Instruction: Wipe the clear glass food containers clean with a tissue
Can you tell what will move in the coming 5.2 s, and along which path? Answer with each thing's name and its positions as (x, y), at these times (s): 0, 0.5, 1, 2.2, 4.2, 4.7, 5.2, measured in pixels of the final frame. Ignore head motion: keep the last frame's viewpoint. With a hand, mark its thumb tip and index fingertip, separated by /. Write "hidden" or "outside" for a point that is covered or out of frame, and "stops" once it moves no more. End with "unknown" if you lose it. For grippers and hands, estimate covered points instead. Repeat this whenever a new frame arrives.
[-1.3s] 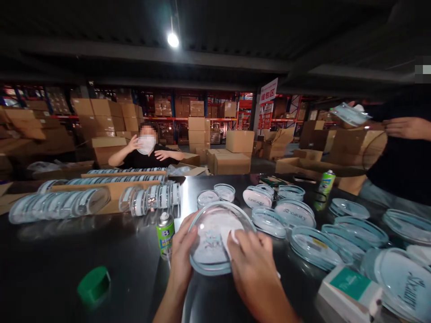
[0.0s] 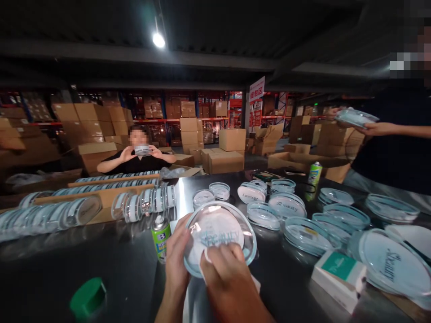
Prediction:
clear container with teal rim: (220, 238) (223, 239) (232, 248) (225, 241) (196, 217) (205, 224) (211, 233)
white tissue: (207, 256) (240, 234) (214, 253) (233, 235) hidden hidden hidden
left hand: (191, 227)/(198, 215) (195, 227)/(203, 215) (202, 232)/(210, 221) (200, 228)/(209, 218) (154, 225)/(162, 211) (166, 228)/(176, 209) (174, 231)/(183, 211)
right hand: (216, 252)/(208, 247) (231, 250)/(223, 241) (226, 259)/(218, 253) (229, 252)/(219, 244) unknown

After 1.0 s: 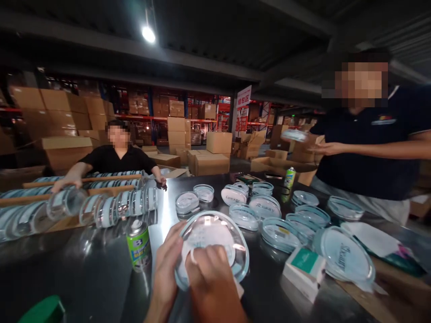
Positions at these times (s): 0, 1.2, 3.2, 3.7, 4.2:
clear container with teal rim: (212, 249) (206, 243) (178, 220) (186, 227) (192, 236)
white tissue: (194, 257) (214, 237) hidden hidden hidden
left hand: (184, 235)/(192, 223) (181, 231)/(191, 220) (131, 230)/(141, 214) (144, 233)/(157, 212) (153, 235)/(164, 214)
right hand: (206, 262)/(198, 255) (209, 254)/(200, 247) unknown

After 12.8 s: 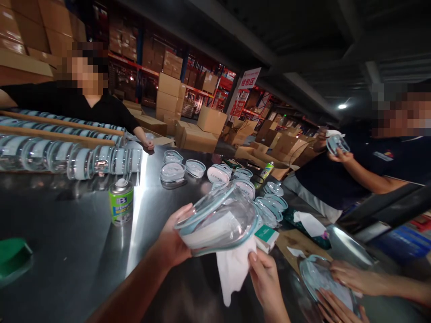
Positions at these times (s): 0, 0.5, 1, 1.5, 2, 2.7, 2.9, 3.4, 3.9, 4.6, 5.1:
clear container with teal rim: (217, 220) (207, 209) (185, 240) stops
white tissue: (234, 267) (234, 275) (248, 274) (238, 291) (233, 267) (236, 266) (237, 261) (219, 277) (219, 296) (240, 265) (247, 258)
left hand: (196, 205)/(203, 212) (187, 198)/(195, 202) (177, 209)/(176, 211) (250, 279)/(246, 270) (214, 235)/(216, 223) (222, 247)/(223, 235) (218, 243)/(224, 230) (218, 247)/(222, 255) (233, 269)/(237, 273) (231, 261)/(233, 264) (252, 294)/(264, 282)
right hand: (252, 252)/(248, 268) (237, 252)/(243, 263) (260, 243)/(253, 250) (240, 252)/(229, 268) (254, 251)/(248, 249) (253, 266)/(258, 255) (254, 267)/(254, 255) (229, 269)/(228, 254) (233, 281)/(226, 291) (242, 263)/(240, 258) (247, 254)/(245, 250)

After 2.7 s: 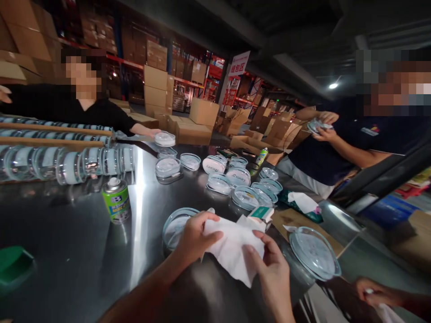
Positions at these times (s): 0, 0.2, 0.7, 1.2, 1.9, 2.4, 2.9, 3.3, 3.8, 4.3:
clear container with teal rim: (183, 230) (183, 230) (183, 230) (183, 230) (183, 230) (183, 230) (183, 230) (194, 215) (186, 215) (192, 219)
white tissue: (233, 246) (234, 241) (218, 257) (219, 274) (236, 244) (244, 237) (230, 229) (221, 224) (196, 209) (196, 219)
left hand: (219, 230)/(220, 220) (215, 227)/(221, 215) (215, 231)/(219, 238) (231, 248)/(235, 252) (228, 242)/(230, 244) (249, 267)/(260, 256) (171, 216)/(170, 214) (179, 209)/(181, 203) (170, 210)/(169, 193) (167, 212)/(169, 197)
right hand: (249, 244)/(254, 234) (250, 245)/(250, 235) (227, 249)/(226, 237) (230, 259)/(225, 268) (239, 243)/(237, 238) (243, 234)/(242, 231) unknown

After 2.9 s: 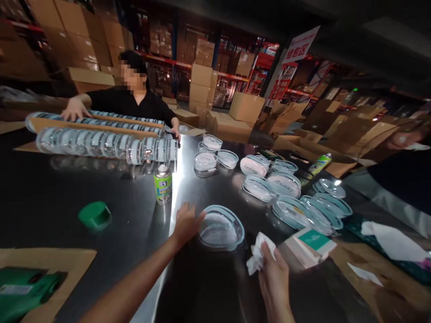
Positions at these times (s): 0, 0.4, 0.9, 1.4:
clear container with teal rim: (221, 228) (231, 219) (226, 219) (233, 226)
white tissue: (271, 248) (259, 237) (233, 213) (233, 225)
left hand: (205, 212)/(204, 209) (215, 208)/(217, 202) (208, 208)/(208, 190) (205, 209)/(207, 194)

